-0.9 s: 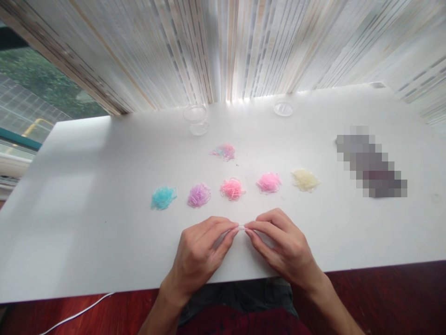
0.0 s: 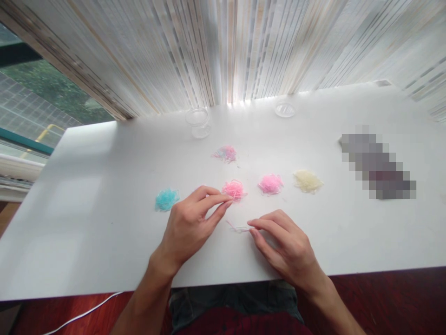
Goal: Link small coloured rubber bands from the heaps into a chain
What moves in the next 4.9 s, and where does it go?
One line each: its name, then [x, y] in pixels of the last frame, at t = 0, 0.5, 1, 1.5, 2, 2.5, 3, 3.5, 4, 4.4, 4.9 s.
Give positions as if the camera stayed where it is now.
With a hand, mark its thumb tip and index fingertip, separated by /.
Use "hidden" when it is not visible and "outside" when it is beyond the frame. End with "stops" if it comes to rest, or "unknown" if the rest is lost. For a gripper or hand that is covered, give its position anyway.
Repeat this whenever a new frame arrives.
coral pink rubber band: [232, 199] [233, 183] hidden hidden hidden hidden hidden hidden hidden hidden hidden
light pink rubber band: [240, 229] [240, 229] [240, 229] [236, 229] [240, 226] [243, 229] [242, 228] [244, 230] [240, 235] [227, 236] [223, 238]
left hand: [226, 205]/[232, 201] [228, 185]/[231, 186] [218, 194]/[224, 186] [225, 224]/[227, 224] [222, 224]/[226, 226] [235, 232]/[239, 229] [230, 234]/[236, 229] [235, 233]/[239, 234] [229, 240]/[231, 225] [223, 239]/[228, 238] [221, 239]/[224, 238]
right hand: [255, 229]/[248, 226] [256, 230]/[249, 229] [256, 229]/[248, 229] [250, 229]/[245, 228] [251, 231]/[245, 224] [252, 232]/[245, 230] [253, 233]/[249, 232] [255, 236]/[250, 236] [248, 239]/[242, 241] [234, 237]/[224, 240] [230, 239]/[222, 242]

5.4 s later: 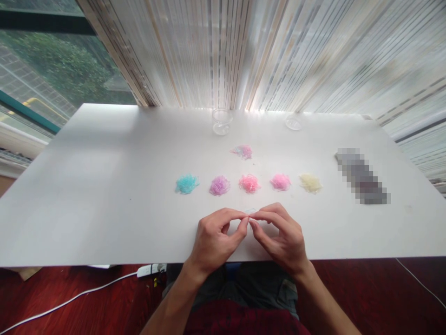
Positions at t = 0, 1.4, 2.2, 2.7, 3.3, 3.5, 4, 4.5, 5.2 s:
right hand: [254, 219]/[250, 217] [253, 220]/[247, 218] [254, 221]/[247, 219] [256, 218]/[251, 218] [255, 220]/[250, 222] [255, 220]/[250, 223] [256, 220]/[252, 224] [255, 222]/[248, 224] [256, 220]/[254, 226]

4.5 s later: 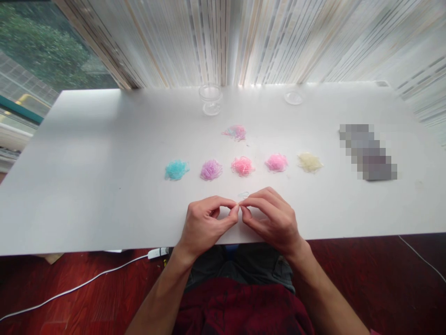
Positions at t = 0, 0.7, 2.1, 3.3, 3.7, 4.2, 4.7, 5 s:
right hand: [245, 205]/[237, 208] [247, 203]/[244, 209] [246, 207]/[245, 211] [247, 208]/[248, 211] [242, 207]/[239, 201] [247, 202]/[237, 202] [246, 205]/[243, 209] [248, 212]/[247, 215]

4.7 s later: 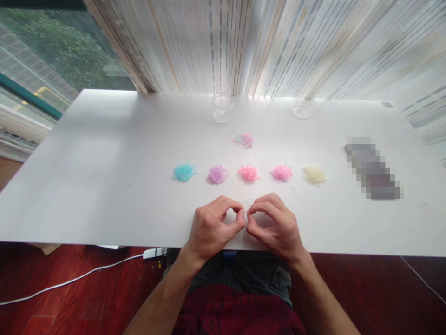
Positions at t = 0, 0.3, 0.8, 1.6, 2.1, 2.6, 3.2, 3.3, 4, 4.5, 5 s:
left hand: [239, 211]/[242, 214] [239, 211]/[241, 214] [245, 217]/[249, 213] [243, 210]/[248, 209] [242, 209]/[244, 210] [242, 207]/[245, 205] [247, 215]/[249, 217] [246, 215]/[248, 218] [237, 208]/[240, 211] [241, 210]/[242, 213] [241, 211]/[242, 213]
right hand: [251, 212]/[249, 216] [252, 219]/[252, 221] [253, 215]/[252, 215] [250, 212]/[244, 209] [252, 210]/[247, 210] [253, 208]/[252, 211] [252, 214]/[248, 214] [252, 214]/[248, 215] [252, 216]/[256, 222] [247, 218]/[245, 208] [252, 213]/[253, 217]

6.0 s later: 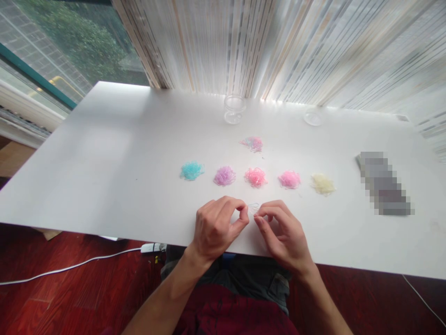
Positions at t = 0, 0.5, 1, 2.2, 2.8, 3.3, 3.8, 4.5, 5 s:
light pink rubber band: [251, 212] [262, 217] [261, 218] [255, 209] [258, 211] [262, 211] [280, 198] [284, 188] [301, 165]
left hand: [242, 207]/[243, 212] [261, 221]/[264, 217] [262, 220]/[266, 225] [247, 210]/[249, 212] [252, 216]/[255, 215] [258, 213]/[259, 214] [269, 199]/[278, 198] [270, 188]/[282, 181] [292, 165]/[298, 164]
right hand: [258, 217]/[255, 218] [262, 218]/[260, 218] [264, 221]/[261, 220] [261, 215]/[260, 220] [263, 215]/[262, 217] [265, 215]/[262, 217] [284, 201]/[280, 204] [293, 192]/[291, 193] [320, 199]/[315, 193]

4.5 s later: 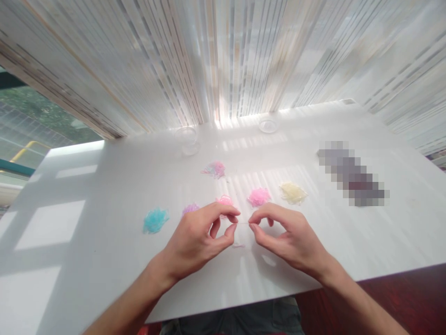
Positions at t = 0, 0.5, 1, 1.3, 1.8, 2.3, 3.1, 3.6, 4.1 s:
light pink rubber band: [243, 222] [259, 187] hidden hidden hidden hidden hidden hidden hidden
turquoise rubber band: [227, 241] [227, 241] [227, 241] [227, 241] [227, 241] [225, 244] [208, 242] [151, 212] hidden
left hand: [229, 226]/[238, 217] [250, 190]/[257, 186] [248, 192]/[258, 187] [227, 206]/[235, 201] [221, 242]/[225, 239] [217, 249]/[222, 248] [198, 246]/[200, 245] [140, 215]/[145, 215] [190, 256]/[197, 245]
right hand: [254, 224]/[251, 226] [287, 218]/[280, 213] [287, 220]/[280, 216] [287, 219]/[280, 217] [248, 249]/[241, 244] [234, 249]/[229, 245] [224, 241]/[220, 241] [247, 241]/[244, 242] [249, 238]/[243, 241]

